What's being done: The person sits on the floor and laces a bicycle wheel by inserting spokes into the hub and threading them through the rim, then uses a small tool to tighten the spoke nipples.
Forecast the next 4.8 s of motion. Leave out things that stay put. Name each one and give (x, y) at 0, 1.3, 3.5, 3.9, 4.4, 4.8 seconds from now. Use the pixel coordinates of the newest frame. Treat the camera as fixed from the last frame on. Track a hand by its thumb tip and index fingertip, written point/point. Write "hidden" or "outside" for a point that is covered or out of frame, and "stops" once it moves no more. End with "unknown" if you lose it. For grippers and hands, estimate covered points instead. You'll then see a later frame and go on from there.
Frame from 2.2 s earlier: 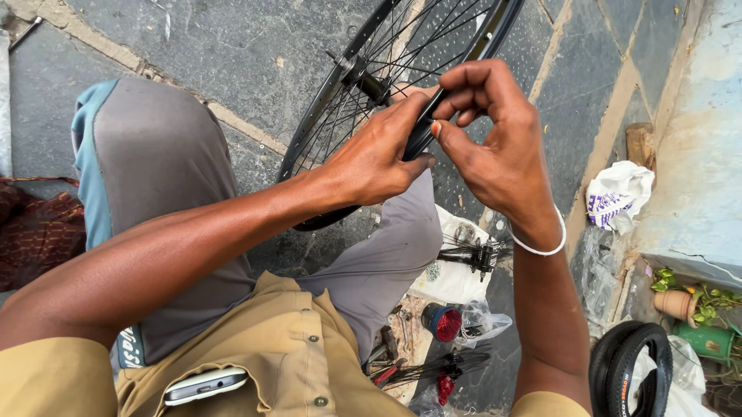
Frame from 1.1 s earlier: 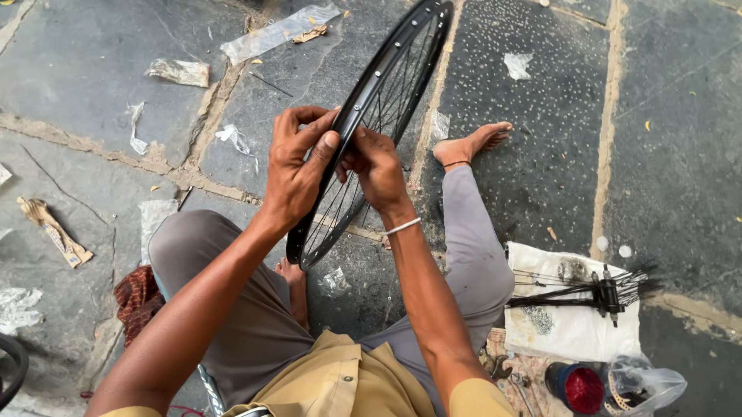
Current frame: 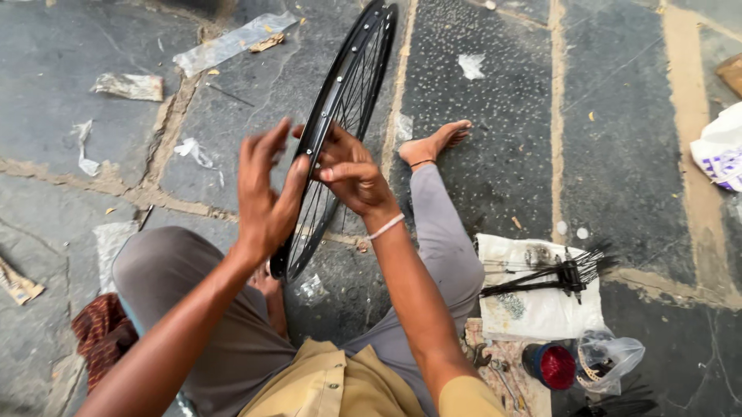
black spoked bicycle wheel: (334, 139) (331, 149) (355, 153) (355, 143) (322, 156) (316, 156)
left hand: (301, 164)/(291, 142) (360, 169)/(332, 139) (327, 203)/(314, 170) (377, 191)/(355, 165) (371, 190)/(352, 141) (367, 189)/(346, 132)
right hand: (329, 168)/(315, 129) (343, 180)/(347, 190) (492, 307)/(498, 310) (496, 191)/(494, 187) (345, 157)/(337, 118) (345, 159)/(329, 117)

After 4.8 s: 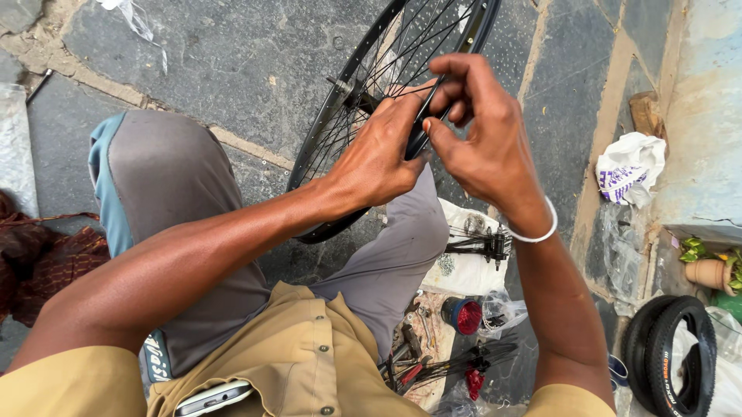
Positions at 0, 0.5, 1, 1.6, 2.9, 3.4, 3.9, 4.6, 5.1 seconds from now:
black spoked bicycle wheel: (386, 102) (403, 106) (406, 108) (396, 100) (323, 125) (391, 113) (386, 130) (371, 130) (373, 119)
left hand: (423, 157)/(427, 86) (432, 111)/(422, 86) (429, 115)/(422, 82) (427, 93)/(417, 63) (278, 171)/(245, 181) (390, 178)/(359, 130) (417, 181)/(393, 149) (418, 179)/(415, 121) (385, 143)/(383, 95)
right hand: (429, 121)/(438, 66) (412, 130)/(396, 114) (420, 126)/(406, 103) (426, 107)/(409, 84) (422, 285)/(426, 284) (420, 267)/(426, 270) (476, 160)/(478, 149) (410, 148)/(421, 110) (382, 140)/(365, 116)

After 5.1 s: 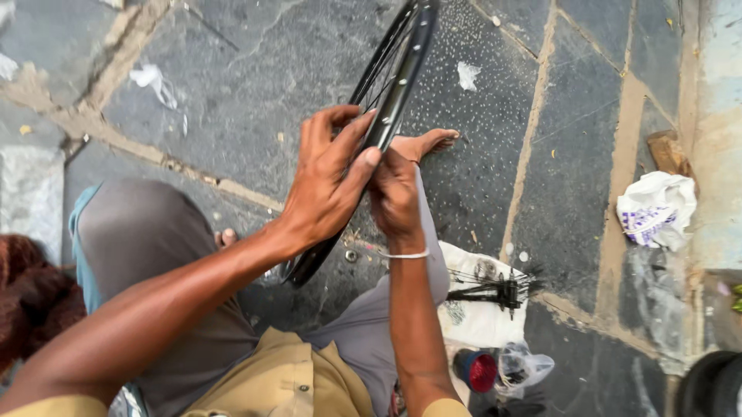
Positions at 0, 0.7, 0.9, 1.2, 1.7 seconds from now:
black spoked bicycle wheel: (365, 137) (380, 149) (380, 150) (384, 151) (393, 146)
left hand: (372, 155)/(370, 113) (383, 165)/(383, 125) (383, 164)/(382, 125) (383, 165)/(384, 124) (359, 176)/(341, 165)
right hand: (378, 157)/(361, 137) (375, 182)/(367, 152) (373, 159)/(359, 146) (372, 161)/(354, 156) (400, 167)/(412, 145)

